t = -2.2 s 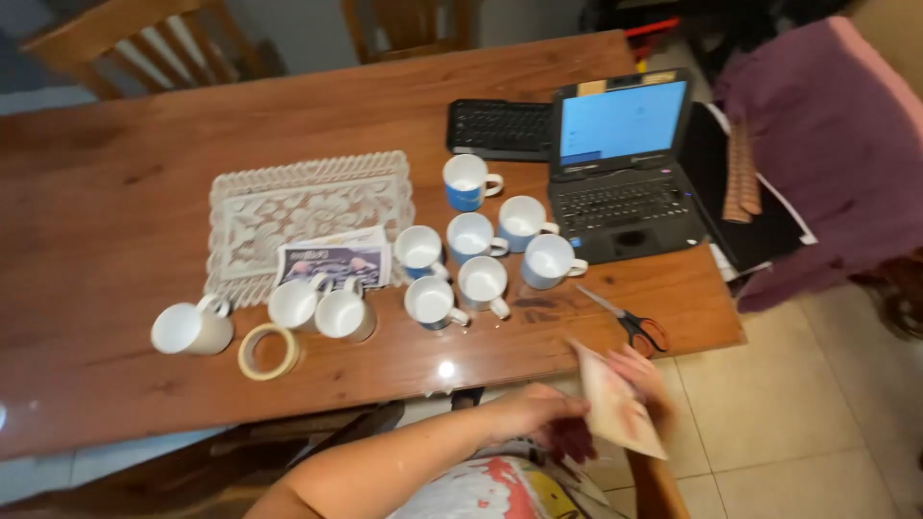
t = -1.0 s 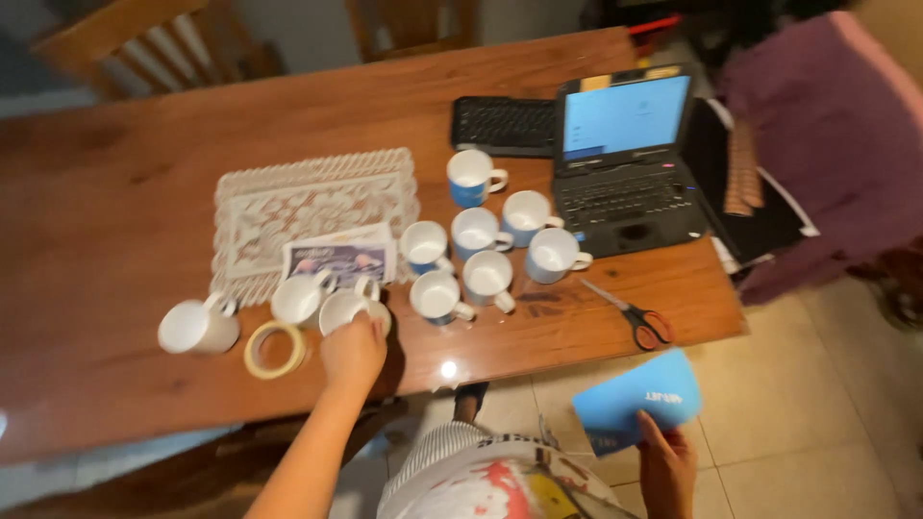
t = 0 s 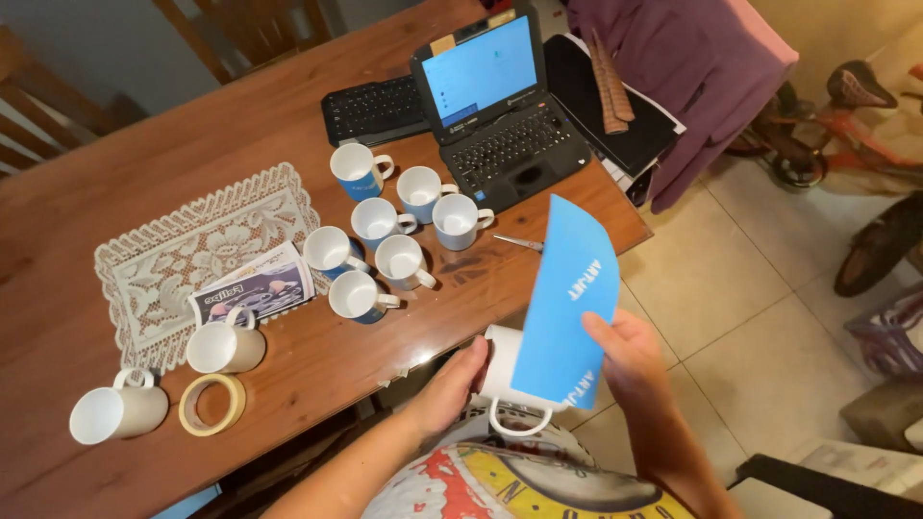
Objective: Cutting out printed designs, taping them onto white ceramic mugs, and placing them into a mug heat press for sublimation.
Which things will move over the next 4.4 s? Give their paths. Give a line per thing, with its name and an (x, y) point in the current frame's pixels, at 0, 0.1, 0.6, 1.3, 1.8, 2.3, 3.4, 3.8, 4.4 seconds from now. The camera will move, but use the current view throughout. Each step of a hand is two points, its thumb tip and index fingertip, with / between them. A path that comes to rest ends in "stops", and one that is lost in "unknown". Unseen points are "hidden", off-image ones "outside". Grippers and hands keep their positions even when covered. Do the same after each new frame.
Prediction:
white ceramic mug: (512, 372) (523, 384) (528, 351) (538, 340) (540, 338) (540, 339) (538, 337) (533, 338) (387, 315)
blue-backed transfer paper: (567, 306) (554, 310) (521, 332) (529, 325) (532, 325) (531, 328) (530, 326) (527, 327) (398, 306)
left hand: (482, 336)/(519, 372) (502, 354)/(529, 363) (505, 353)/(526, 336) (519, 354)/(530, 330) (525, 360)/(534, 335) (525, 362)/(533, 336) (513, 358)/(520, 349) (519, 359)/(523, 347) (396, 334)/(385, 324)
right hand: (590, 319)/(572, 315) (575, 317)/(559, 312) (529, 360)/(537, 313) (535, 367)/(553, 306) (539, 365)/(555, 306) (542, 360)/(554, 308) (539, 365)/(555, 312) (538, 362)/(552, 312) (525, 314)/(516, 293)

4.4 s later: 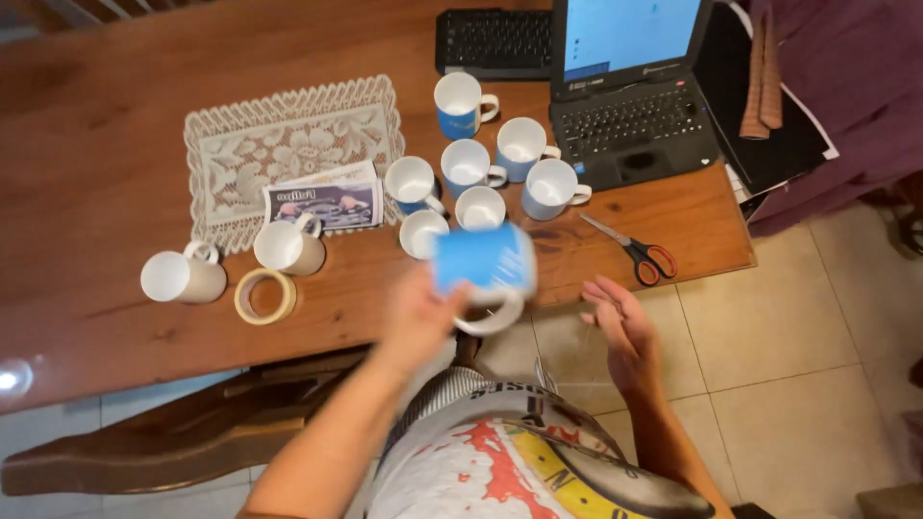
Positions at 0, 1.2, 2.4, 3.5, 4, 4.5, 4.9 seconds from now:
white ceramic mug: (485, 271) (449, 279) (520, 288) (558, 297) (575, 315) (583, 327) (588, 331)
blue-backed transfer paper: (480, 259) (446, 266) (522, 274) (564, 288) (573, 322) (571, 359) (574, 360)
left hand: (472, 287)/(461, 273) (443, 292)/(443, 276) (515, 303)/(520, 297) (539, 335)/(555, 324) (547, 335)/(565, 315) (555, 350)/(573, 324) (562, 350)/(571, 343)
right hand: (605, 306)/(599, 281) (477, 308)/(488, 303) (525, 307)/(605, 241) (557, 344)/(582, 269) (566, 354)/(589, 303) (575, 360)/(590, 360) (588, 359)/(596, 363)

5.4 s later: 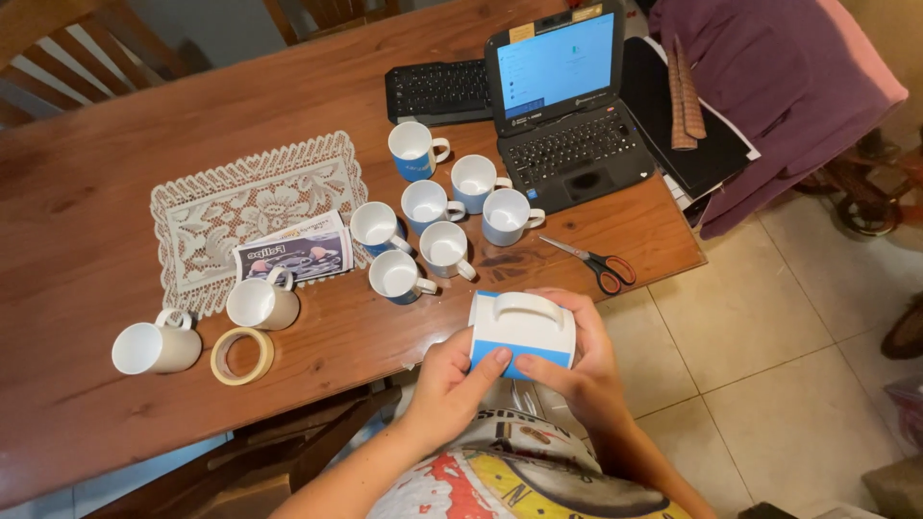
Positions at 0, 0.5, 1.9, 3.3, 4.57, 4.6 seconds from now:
white ceramic mug: (524, 333) (511, 340) (317, 353) (425, 295) (467, 285) (468, 285)
blue-backed transfer paper: (521, 359) (511, 366) (327, 369) (440, 318) (478, 309) (479, 308)
left hand: (503, 351)/(516, 346) (487, 355)/(503, 359) (301, 363)/(314, 390) (412, 327)/(430, 327) (461, 308)/(470, 308) (463, 306)/(471, 308)
right hand: (521, 364)/(542, 303) (510, 372)/(529, 309) (408, 366)/(412, 362) (429, 331)/(467, 252) (491, 275)/(505, 243) (496, 272)/(509, 242)

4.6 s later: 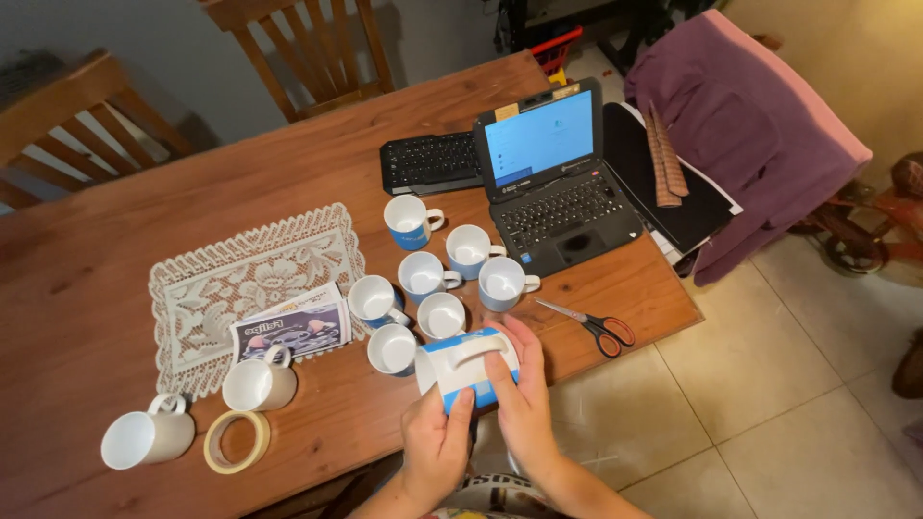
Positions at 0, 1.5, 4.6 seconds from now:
white ceramic mug: (467, 369) hidden (351, 246)
blue-backed transfer paper: (479, 394) hidden (357, 262)
roll of masking tape: (236, 441) hidden (481, 395)
left hand: (462, 394)/(471, 394) (603, 309)/(618, 311) (484, 434)/(492, 418)
right hand: (494, 355)/(506, 320) (613, 487)/(611, 478) (652, 494)/(642, 477)

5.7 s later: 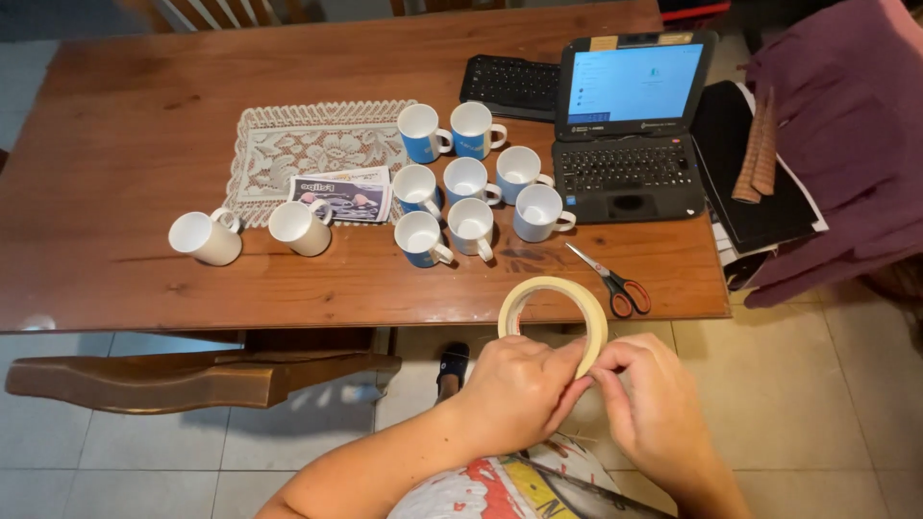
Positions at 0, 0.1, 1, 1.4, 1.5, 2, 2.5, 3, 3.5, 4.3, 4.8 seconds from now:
roll of masking tape: (552, 326) (553, 327) (536, 340) (477, 345) (478, 345) (495, 323) (505, 314) (512, 314) (521, 331) (484, 344) (503, 338)
small piece of tape: hidden hidden (546, 363) (566, 326) (566, 325) (569, 318) stops
left hand: (589, 376)/(589, 348) (587, 378)/(589, 353) (521, 347)/(540, 345) (470, 349)/(490, 343) (473, 356)/(492, 344) (510, 364)/(517, 348) (529, 363)/(536, 332) (534, 368)/(543, 335) (522, 356)/(536, 363) (478, 346)/(496, 343) (508, 368)/(518, 352)
right hand: (602, 371)/(601, 371) (603, 374)/(601, 372) (577, 371)/(564, 374) (564, 326)/(568, 322) (564, 323)/(568, 320) (556, 336)/(558, 331) (546, 352)/(547, 350) (558, 358)/(554, 353) (542, 353)/(538, 345) (579, 322)/(582, 318) (590, 309)/(594, 307)

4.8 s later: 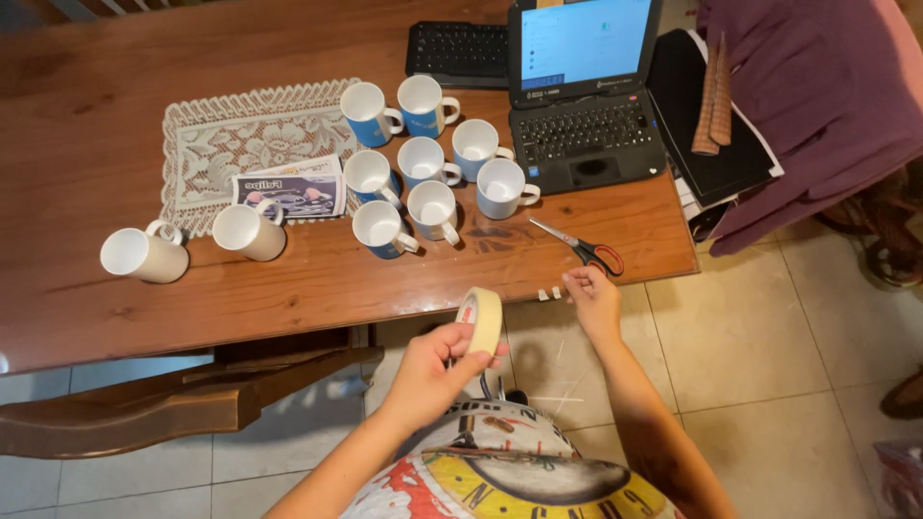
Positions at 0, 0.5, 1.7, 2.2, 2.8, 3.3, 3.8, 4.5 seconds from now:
roll of masking tape: (479, 324) (490, 309) (498, 315) (511, 324) (480, 325) (481, 332) (504, 305) (515, 297)
small piece of tape: hidden hidden hidden hidden (571, 290) (581, 298) (566, 322) (539, 331)
left hand: (488, 354)/(496, 337) (518, 360)/(519, 333) (518, 363)/(529, 334) (511, 346)/(522, 351) (464, 326)/(488, 326) (468, 333)/(489, 334) (529, 345)/(515, 294) (542, 333)/(523, 285)
right hand: (565, 278)/(568, 276) (532, 343)/(535, 337) (533, 346)/(534, 333) (531, 349)/(525, 340) (576, 289)/(572, 286) (585, 285)/(582, 293) (575, 322)/(572, 316) (550, 336)/(546, 329)

